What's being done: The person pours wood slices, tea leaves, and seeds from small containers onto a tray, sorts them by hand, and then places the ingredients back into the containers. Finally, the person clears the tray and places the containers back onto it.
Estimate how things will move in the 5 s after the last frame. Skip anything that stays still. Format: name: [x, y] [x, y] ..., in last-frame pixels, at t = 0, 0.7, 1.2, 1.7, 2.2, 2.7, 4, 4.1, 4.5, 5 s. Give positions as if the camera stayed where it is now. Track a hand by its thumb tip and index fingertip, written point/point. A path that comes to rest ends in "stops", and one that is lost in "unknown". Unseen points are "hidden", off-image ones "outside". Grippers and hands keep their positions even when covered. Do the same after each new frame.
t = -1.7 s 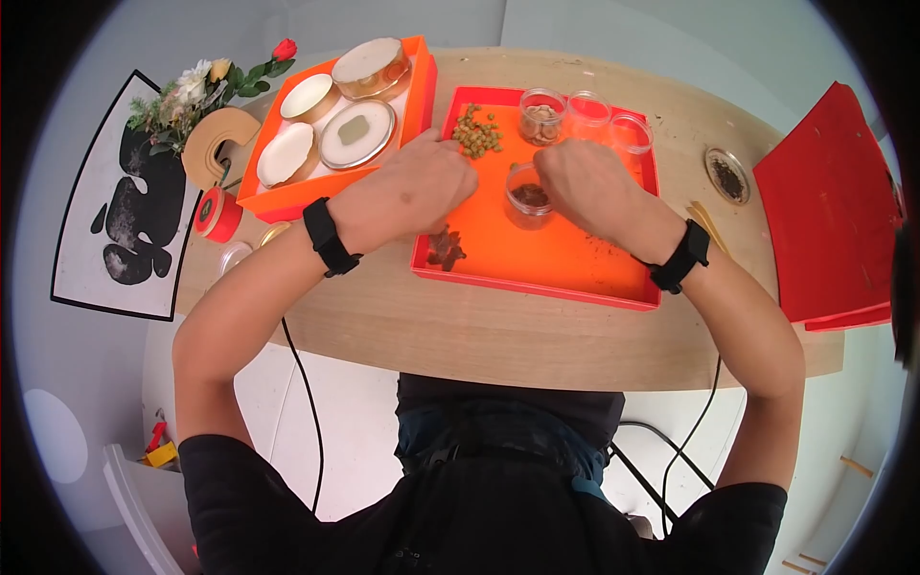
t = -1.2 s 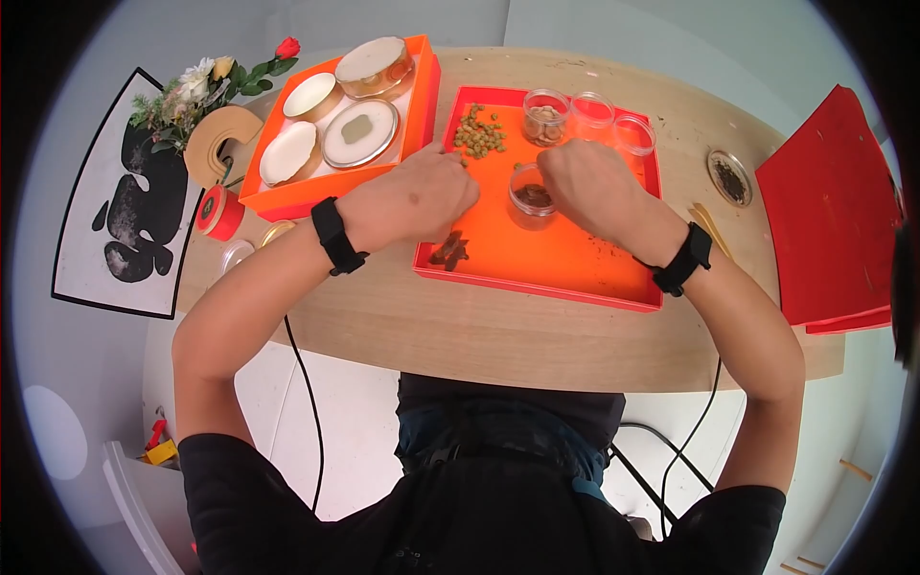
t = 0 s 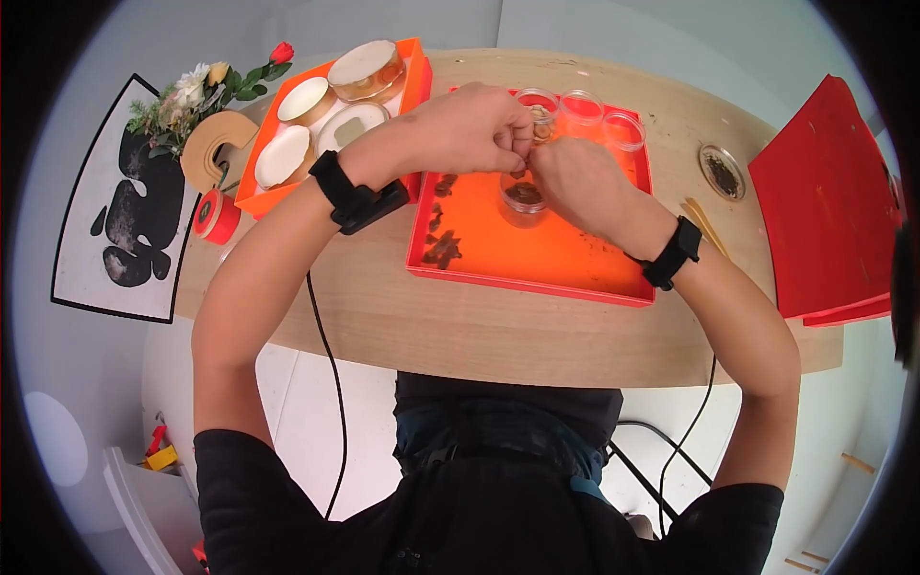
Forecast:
left hand: [508, 160]/[503, 158] [501, 163]/[499, 163] [509, 168]/[508, 163] [485, 175]/[482, 168] [433, 239]/[443, 224] [463, 200]/[464, 190] [446, 166]/[449, 160] [436, 169]/[442, 163] [428, 181]/[436, 178] [429, 196]/[436, 185]
right hand: [541, 179]/[552, 180] [544, 180]/[550, 179] [542, 180]/[553, 181] [540, 176]/[547, 175] [539, 172]/[554, 177] [560, 172]/[571, 170] [564, 181]/[569, 174] [563, 177]/[566, 166] [569, 185]/[570, 176] [571, 186]/[577, 180]

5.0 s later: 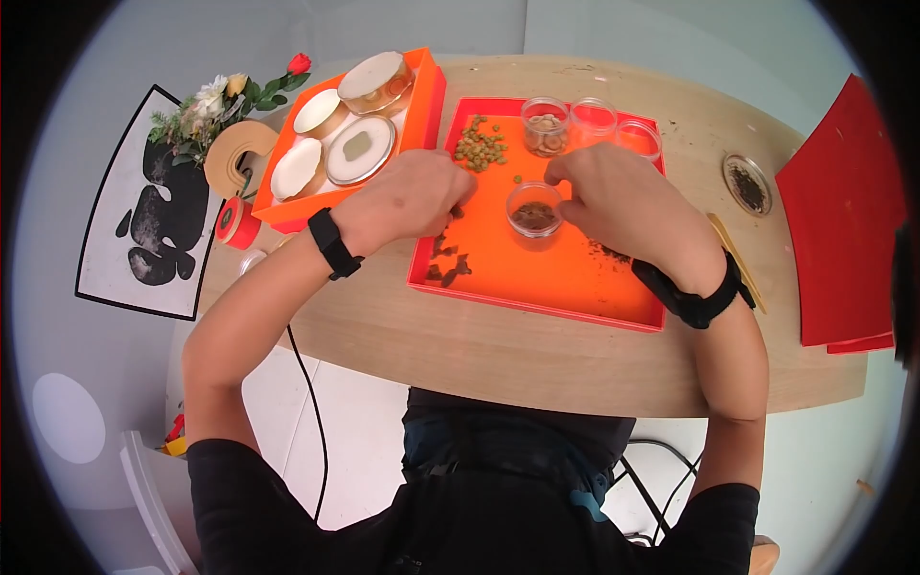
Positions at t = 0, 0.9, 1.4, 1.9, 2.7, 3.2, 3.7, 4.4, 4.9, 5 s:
left hand: [435, 210]/[441, 199] [502, 185]/[512, 178] [504, 185]/[514, 179] [431, 224]/[436, 210] [445, 215]/[445, 203] [517, 184]/[519, 176] [459, 199]/[460, 191] [432, 222]/[433, 218] [498, 189]/[490, 180] [515, 188]/[509, 177]
right hand: [574, 203]/[581, 196] [571, 204]/[578, 198] [569, 205]/[574, 194] [572, 201]/[579, 195] [571, 202]/[574, 194] [570, 204]/[574, 195] [568, 203]/[574, 195] [570, 201]/[575, 193] [571, 202]/[564, 188] [570, 204]/[562, 186]

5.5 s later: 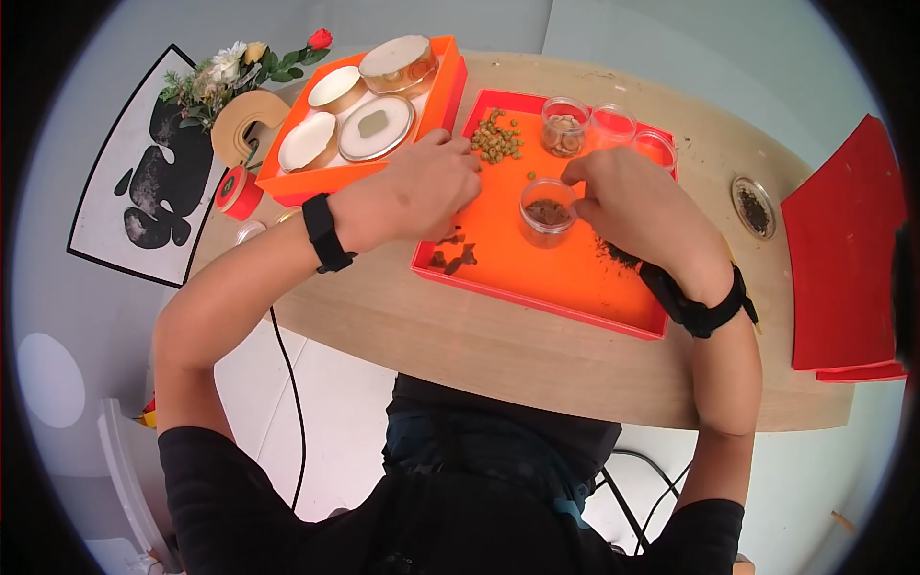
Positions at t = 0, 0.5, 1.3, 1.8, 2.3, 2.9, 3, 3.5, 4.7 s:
left hand: [441, 220]/[445, 205] [437, 221]/[437, 216] [524, 180]/[519, 172] [440, 208]/[441, 199] [445, 206]/[442, 199] [447, 206]/[443, 198] [447, 204]/[443, 198] [463, 190]/[462, 185] [446, 231]/[451, 231]

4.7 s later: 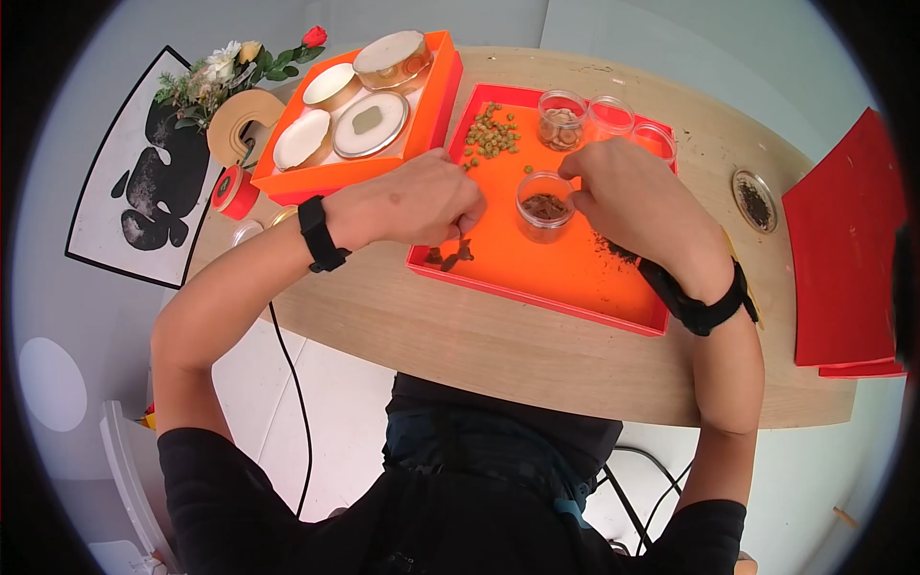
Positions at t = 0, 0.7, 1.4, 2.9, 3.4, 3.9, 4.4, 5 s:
left hand: [442, 227]/[447, 227] [517, 183]/[520, 177] [484, 198]/[497, 184] [517, 179]/[528, 180] [507, 182]/[521, 183] [431, 251]/[441, 234] [433, 252]/[437, 246] [435, 225]/[448, 225]
right hand: [581, 188]/[576, 171] [582, 191]/[596, 193] [581, 191]/[574, 171] [585, 196]/[575, 186] [588, 196]/[588, 194] stops

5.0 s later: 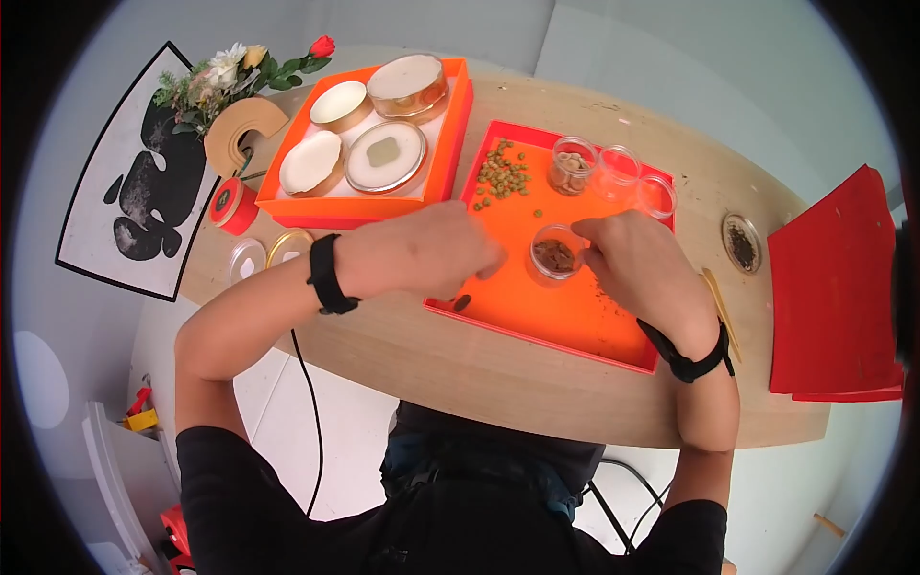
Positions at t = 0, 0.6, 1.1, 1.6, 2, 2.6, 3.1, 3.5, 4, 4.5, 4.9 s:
small brown wood slices: [445, 292] [445, 292] [448, 289] [450, 286] [453, 283] [545, 227] [559, 227] hidden hidden hidden hidden
left hand: [453, 268]/[465, 269] [502, 239]/[503, 231] [441, 289]/[446, 270] [440, 277]/[441, 270] [438, 283]/[438, 277] [520, 240]/[520, 229] [547, 228]/[549, 225] [546, 233]/[548, 229] [435, 274]/[435, 272] [437, 279]/[441, 276] [452, 265]/[452, 262]

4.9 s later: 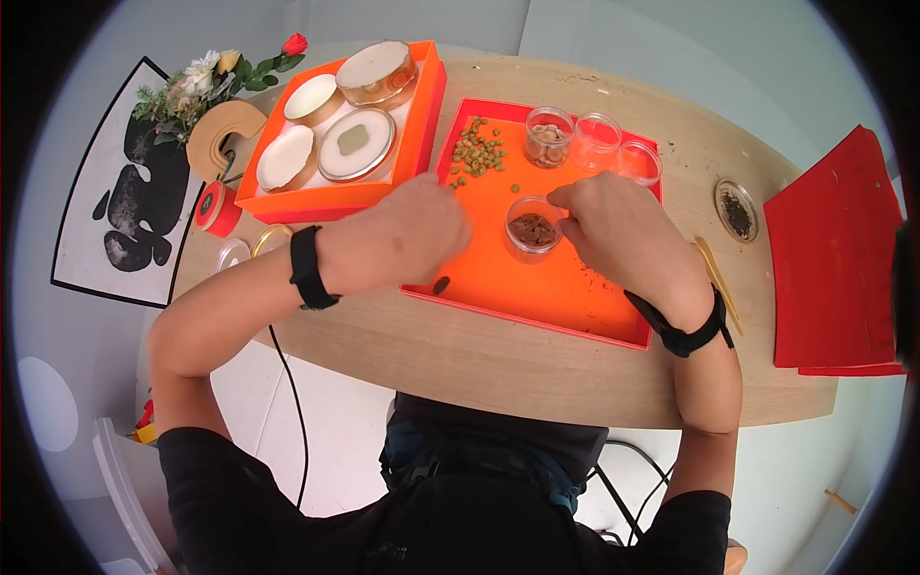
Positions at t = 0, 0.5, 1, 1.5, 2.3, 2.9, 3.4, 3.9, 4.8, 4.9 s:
clear plastic jar of brown wood slices: [533, 227] [533, 227] [533, 227] [533, 227] [533, 227] [533, 227] [533, 227] [529, 221] [541, 162] [541, 162]
dark oval wood slice: [441, 286] [441, 286] [447, 286] [442, 294] [457, 274] hidden hidden hidden hidden hidden
left hand: [426, 247]/[426, 244] [498, 214]/[491, 205] [433, 285]/[426, 271] [429, 273]/[425, 261] [444, 277]/[434, 263] [471, 207]/[463, 199] [504, 170]/[511, 161] [495, 141]/[496, 120] [476, 138]/[469, 113] [474, 142]/[468, 116]
right hand: [576, 220]/[585, 225] [578, 222]/[586, 227] [575, 221]/[585, 224] [572, 220]/[584, 225] [581, 224]/[585, 227] [569, 231]/[560, 210] [570, 222]/[570, 215] [528, 246]/[547, 204] [622, 150]/[611, 102] [615, 154]/[593, 104]

